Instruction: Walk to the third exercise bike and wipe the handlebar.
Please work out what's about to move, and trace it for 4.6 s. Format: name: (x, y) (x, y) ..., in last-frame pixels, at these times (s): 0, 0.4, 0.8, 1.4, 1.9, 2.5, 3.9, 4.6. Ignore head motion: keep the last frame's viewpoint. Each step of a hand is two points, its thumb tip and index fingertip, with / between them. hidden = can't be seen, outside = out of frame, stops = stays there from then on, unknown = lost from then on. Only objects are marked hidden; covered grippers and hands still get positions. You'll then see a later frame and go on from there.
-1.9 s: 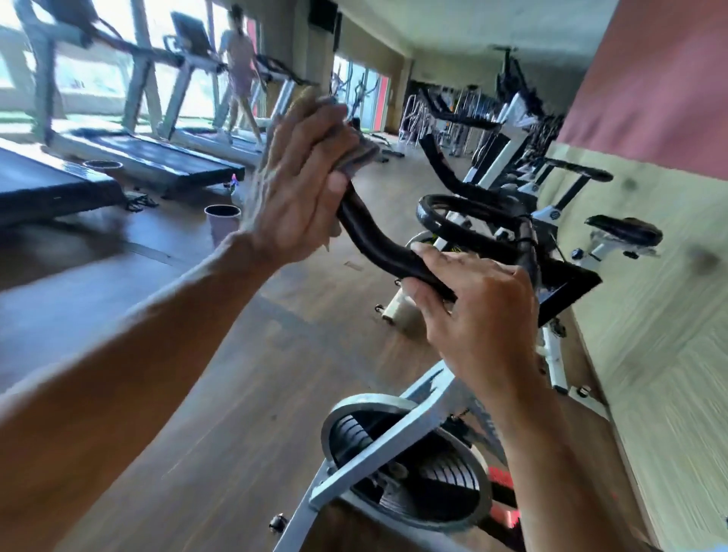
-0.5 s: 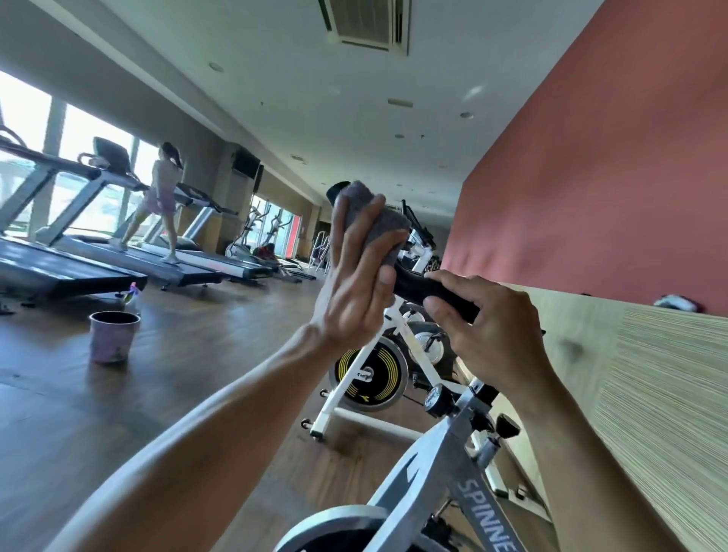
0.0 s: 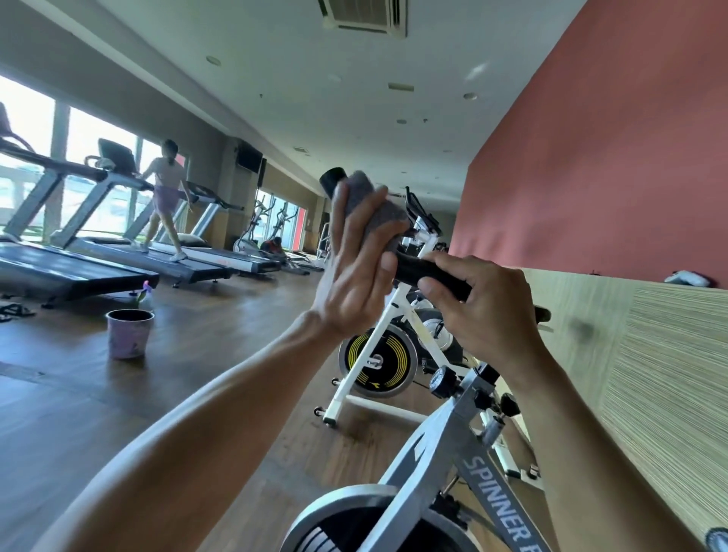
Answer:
small grey cleaning cloth: (371, 211) (360, 186) (375, 234) (399, 230) (429, 262) hidden hidden (492, 278)
left hand: (391, 241)/(401, 224) (364, 206)/(369, 195) (371, 227)/(374, 209) (413, 230)/(406, 236) (463, 259)/(441, 278) (476, 262)/(448, 286) (514, 278)/(482, 297) (517, 275)/(486, 285)
right hand: (420, 275)/(421, 249) (420, 276)/(422, 252) (420, 286)/(425, 262) (462, 272)/(452, 287) (498, 316)/(482, 301) (515, 306)/(488, 285) (520, 301)/(486, 282) (515, 305)/(483, 284)

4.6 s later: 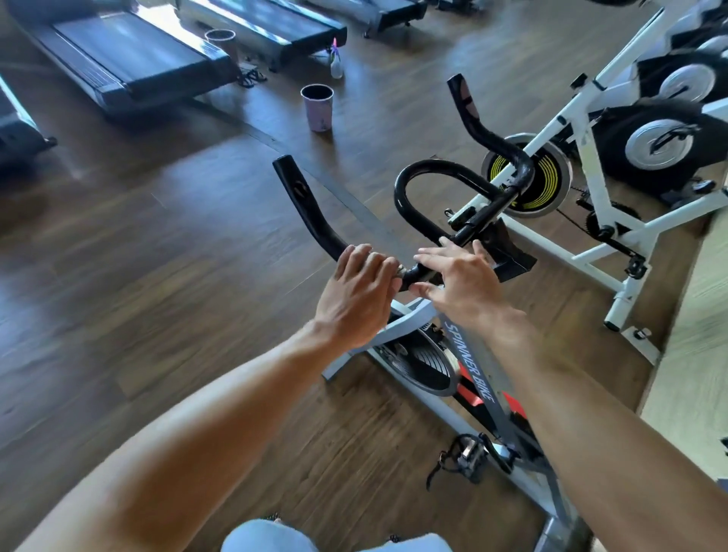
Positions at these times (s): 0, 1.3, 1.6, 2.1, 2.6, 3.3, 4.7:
small grey cleaning cloth: (384, 266) (375, 265) (347, 239) (358, 250) (356, 256) (354, 251) (376, 268)
left hand: (397, 274)/(392, 263) (384, 280)/(378, 257) (351, 247)/(341, 224) (351, 257)/(348, 229) (351, 277)/(357, 233) (350, 261)/(358, 237) (353, 269)/(357, 250)
right hand: (412, 283)/(415, 251) (397, 291)/(400, 264) (401, 290)/(395, 275) (400, 290)/(390, 281) (396, 289)/(392, 275) (399, 286)/(404, 261) (365, 270)/(378, 269)

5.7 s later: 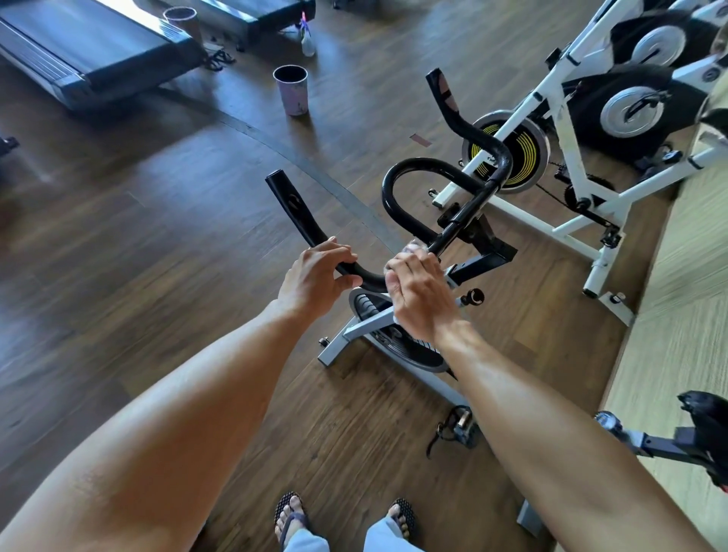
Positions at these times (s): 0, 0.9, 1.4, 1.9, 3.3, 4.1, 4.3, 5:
small grey cleaning cloth: (407, 257) (397, 278) (394, 276) (401, 273) (390, 281) (393, 275) (391, 268) (389, 263)
right hand: (393, 277)/(392, 273) (403, 273)/(402, 258) (400, 284)/(407, 257) (405, 286)/(419, 267) (386, 296)/(407, 263) (397, 280)/(402, 258) (392, 277)/(394, 259) (375, 278)/(381, 268)

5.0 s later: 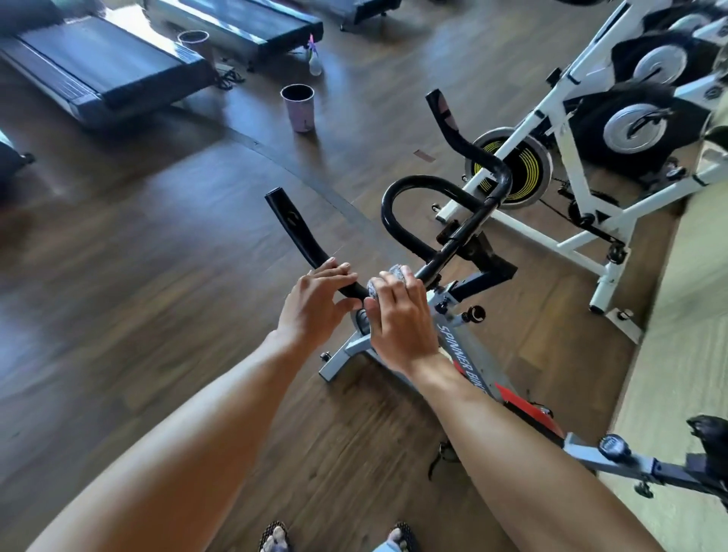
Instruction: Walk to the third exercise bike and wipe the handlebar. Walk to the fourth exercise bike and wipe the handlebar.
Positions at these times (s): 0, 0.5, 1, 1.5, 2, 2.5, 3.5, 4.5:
small grey cleaning cloth: (387, 280) (390, 290) (356, 339) (247, 443) (204, 382) (202, 280) (273, 151) (384, 120)
left hand: (359, 303)/(353, 272) (356, 309)/(352, 267) (307, 365)/(301, 332) (193, 457)/(199, 425) (143, 417)/(149, 393) (149, 293)/(156, 280) (231, 139)/(244, 135) (375, 99)/(389, 104)
right hand: (372, 295)/(379, 285) (372, 301)/(368, 272) (352, 334)/(346, 309) (246, 437)/(239, 417) (204, 378)/(194, 366) (201, 276)/(195, 268) (272, 147)/(276, 144) (390, 116)/(397, 119)

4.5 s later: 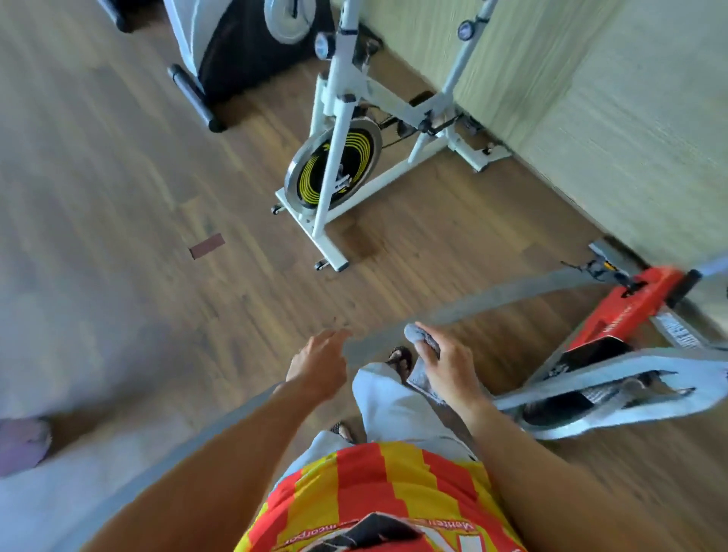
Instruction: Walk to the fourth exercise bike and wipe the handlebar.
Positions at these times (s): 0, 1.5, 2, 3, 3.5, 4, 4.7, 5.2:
small grey cleaning cloth: (421, 353) (690, 209) outside outside outside outside outside outside
left hand: (341, 354)/(353, 326) (672, 207)/(702, 219) outside outside outside outside outside outside
right hand: (418, 340)/(416, 326) (709, 216)/outside outside outside outside outside outside outside

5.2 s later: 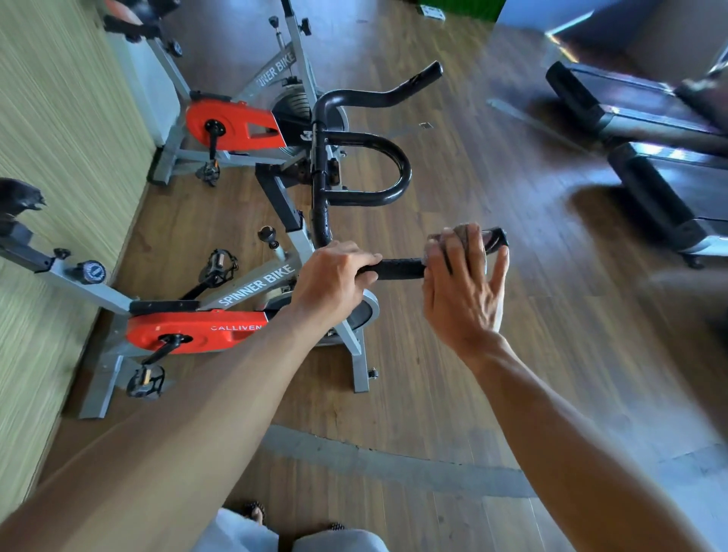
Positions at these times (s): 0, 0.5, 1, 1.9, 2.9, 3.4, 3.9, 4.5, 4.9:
small grey cleaning cloth: (453, 246) (440, 262) (441, 259) (475, 246) (426, 255) (424, 250) (393, 249) (355, 265) (349, 261)
left hand: (371, 272)/(375, 249) (372, 273)/(379, 255) (373, 278)/(383, 256) (374, 281)/(384, 259) (368, 273)/(378, 256) (329, 268)/(346, 248) (317, 258)/(341, 240) (315, 248)/(339, 231) (316, 246)/(338, 224)
right hand: (437, 263)/(440, 241) (423, 272)/(437, 241) (437, 270)/(471, 251) (469, 261)/(511, 239) (415, 265)/(423, 246) (403, 259)/(412, 255) (371, 260)/(377, 254) (358, 256)/(375, 248) (346, 256)/(367, 249)

